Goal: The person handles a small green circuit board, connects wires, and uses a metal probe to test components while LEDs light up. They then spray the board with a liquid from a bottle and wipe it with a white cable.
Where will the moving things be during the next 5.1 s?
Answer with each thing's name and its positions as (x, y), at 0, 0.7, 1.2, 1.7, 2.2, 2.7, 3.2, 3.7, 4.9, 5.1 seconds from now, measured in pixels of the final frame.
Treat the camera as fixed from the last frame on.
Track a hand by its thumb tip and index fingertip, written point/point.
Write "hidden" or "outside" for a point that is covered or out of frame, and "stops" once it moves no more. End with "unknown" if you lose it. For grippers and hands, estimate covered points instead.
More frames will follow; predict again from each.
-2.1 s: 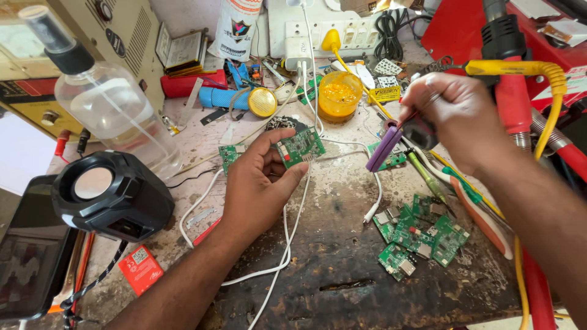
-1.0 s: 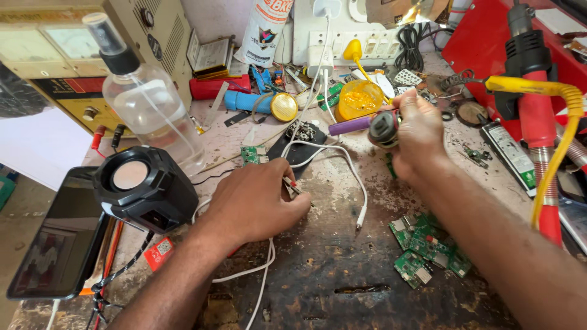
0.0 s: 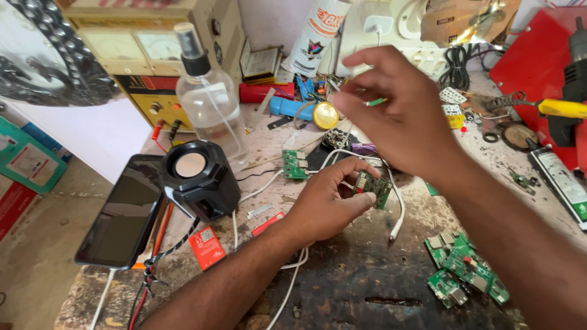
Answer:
small green circuit board: (372, 189) (330, 157) (290, 126) (335, 135) (334, 136) (321, 128) (336, 82) (359, 63) (366, 55) (363, 57)
clear spray bottle: (212, 112) (205, 112) (400, 101) (372, 165) (373, 166) (376, 165) (379, 165) (383, 162) (383, 151) (381, 152)
clear spray bottle cap: (188, 40) (183, 36) (277, 60) (411, 94) (419, 161) (424, 199) hidden hidden hidden hidden
left hand: (373, 202)/(374, 180) (337, 167)/(333, 156) (302, 129)/(315, 129) (399, 188)/(357, 126) (400, 189)/(354, 126) (287, 111)/(338, 113) (307, 46)/(361, 57) (330, 16)/(383, 47) outside/(367, 17) (342, 0)/(353, 14)
right hand: (335, 107)/(346, 63) (166, 50)/(188, 60) outside/(427, 13) (398, 112)/(384, 103) (414, 76)/(413, 62) (417, 208)/(415, 189) (352, 160)/(429, 89) (366, 139)/(426, 75) (357, 130)/(424, 49) (354, 126)/(412, 49)

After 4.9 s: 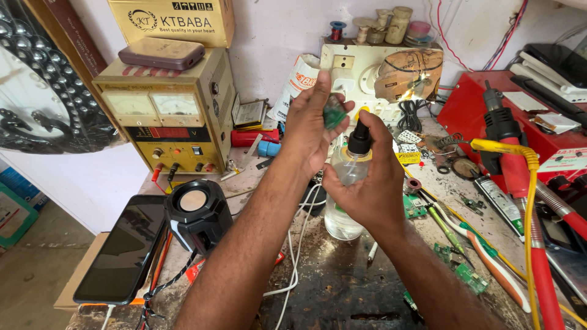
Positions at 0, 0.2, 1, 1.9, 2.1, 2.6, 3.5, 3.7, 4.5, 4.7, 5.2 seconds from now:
small green circuit board: (334, 114) (332, 115) (334, 100) (311, 168) (320, 187) (314, 181) (303, 169) (316, 182) (316, 187) (321, 186) (337, 188)
clear spray bottle: (349, 183) (348, 184) (350, 186) (366, 129) (277, 112) (248, 149) (258, 140) stops
clear spray bottle cap: hidden hidden hidden hidden hidden hidden (391, 224) (391, 224) (249, 81) (254, 85) (288, 87)
left hand: (323, 75)/(333, 87) (314, 78)/(323, 86) (314, 74)/(337, 75) (312, 154)/(306, 145) (324, 175)/(321, 167) (313, 175)/(309, 169) (305, 158)/(303, 149) (325, 172)/(324, 161) (301, 160)/(324, 163) (303, 163)/(327, 164) (321, 164)/(341, 165)
right hand: (329, 168)/(369, 113) (327, 166)/(361, 113) (329, 167)/(363, 120) (352, 103)/(403, 44) (243, 69)/(283, 23) (209, 143)/(243, 75) (372, 161)/(369, 153) (383, 219)/(379, 203) (244, 88)/(244, 73) (245, 98)/(242, 71) (287, 107)/(312, 60)

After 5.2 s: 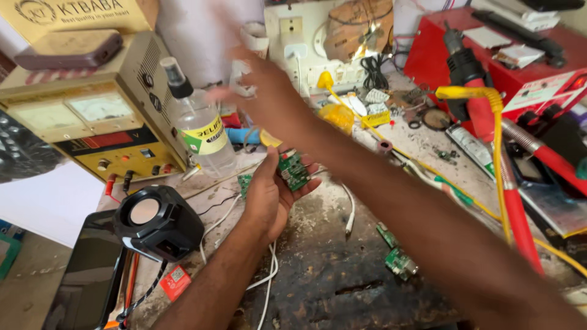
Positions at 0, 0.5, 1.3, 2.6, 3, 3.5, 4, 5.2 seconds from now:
small green circuit board: (293, 171) (320, 158) (329, 135) (317, 137) (313, 134) (325, 142) (324, 155) (325, 158)
orange and white toothbrush: hidden (459, 182) (335, 175) (347, 175) (343, 175) (349, 161) (349, 167) (337, 181)
left hand: (270, 149)/(295, 144) (300, 132)/(329, 131) (313, 122)/(332, 85) (301, 129)/(318, 87) (299, 125)/(318, 87) (303, 125)/(334, 96) (269, 121)/(354, 107) (266, 120)/(328, 87)
right hand: (209, 94)/(222, 34) (460, 193)/(465, 181) (340, 198)/(336, 176) (347, 199)/(345, 178) (344, 194)/(345, 185) (348, 193)/(344, 171) (355, 204)/(352, 186) (346, 209)/(346, 196)

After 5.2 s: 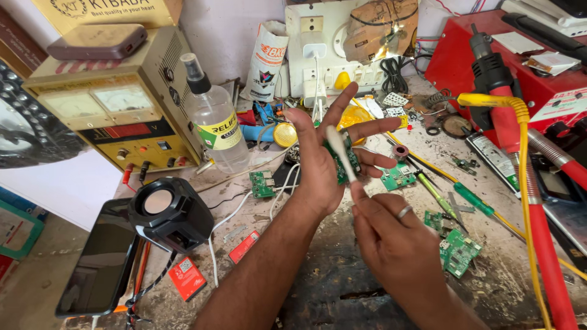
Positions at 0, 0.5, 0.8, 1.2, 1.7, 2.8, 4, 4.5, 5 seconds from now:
small green circuit board: (343, 158) (335, 150) (336, 149) (333, 152) (342, 154) (364, 153) (362, 135) (354, 139) (346, 132)
orange and white toothbrush: (354, 182) (366, 189) (359, 187) (355, 183) (370, 169) (430, 134) (416, 133) (388, 158) (381, 159)
left hand: (286, 115)/(351, 85) (265, 108)/(375, 97) (284, 102)/(371, 92) (284, 101)/(369, 92) (303, 104)/(348, 71) (325, 94)/(387, 75) (362, 131)/(371, 98) (357, 128)/(358, 102) (352, 123)/(339, 72)
right hand: (362, 211)/(362, 198) (374, 211)/(375, 204) (368, 206)/(369, 201) (372, 209)/(372, 207) (379, 196)/(379, 178) (385, 175)/(428, 127) (404, 170)/(416, 135) (386, 184)/(395, 146) (384, 189)/(392, 153)

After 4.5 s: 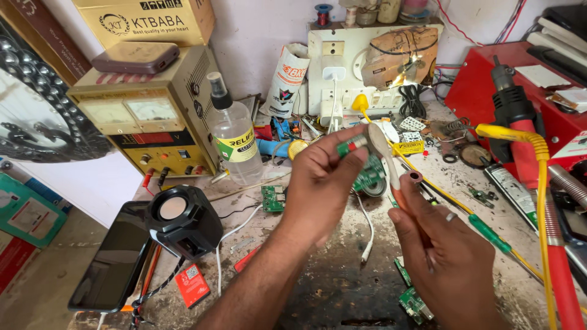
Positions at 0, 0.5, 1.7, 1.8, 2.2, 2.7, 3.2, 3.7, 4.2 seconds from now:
small green circuit board: (362, 164) (355, 158) (371, 166) (370, 166) (366, 165) (360, 159) (379, 149) (377, 146) (378, 157)
orange and white toothbrush: (395, 186) (389, 187) (421, 202) (420, 202) (399, 181) (387, 174) (381, 178) (386, 187) (401, 187)
left hand: (366, 153)/(369, 128) (361, 149)/(352, 99) (374, 157)/(380, 122) (372, 158)/(378, 124) (369, 159)/(374, 128) (371, 152)/(364, 107) (376, 156)/(371, 115) (383, 167)/(373, 122) (371, 163)/(373, 118)
right hand: (392, 212)/(403, 175) (389, 217)/(400, 182) (430, 230)/(434, 202) (430, 231)/(435, 201) (410, 217)/(416, 189) (392, 213)/(396, 181) (377, 221)/(381, 188) (381, 218)/(382, 186) (412, 227)/(411, 193)

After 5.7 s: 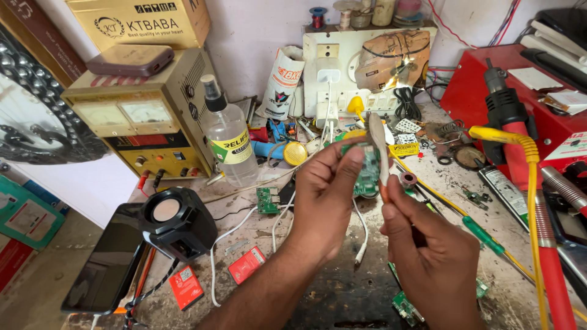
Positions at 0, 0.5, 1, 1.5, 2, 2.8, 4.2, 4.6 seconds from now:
small green circuit board: (364, 167) (359, 158) (345, 149) (347, 155) (345, 156) (315, 170) (318, 172) (343, 181)
orange and white toothbrush: (383, 183) (361, 220) (358, 222) (383, 214) (372, 175) (348, 230) (351, 236) (368, 213)
left hand: (360, 152)/(375, 141) (330, 145)/(355, 127) (317, 140)/(338, 122) (321, 143)/(339, 133) (323, 143)/(339, 130) (280, 135)/(305, 153) (298, 138)/(333, 117) (283, 142)/(375, 178)
right hand: (387, 217)/(391, 186) (370, 242)/(373, 210) (368, 250)/(370, 220) (384, 242)/(391, 212) (382, 213)/(388, 183) (353, 254)/(353, 222) (360, 262)/(357, 232) (384, 249)/(379, 227)

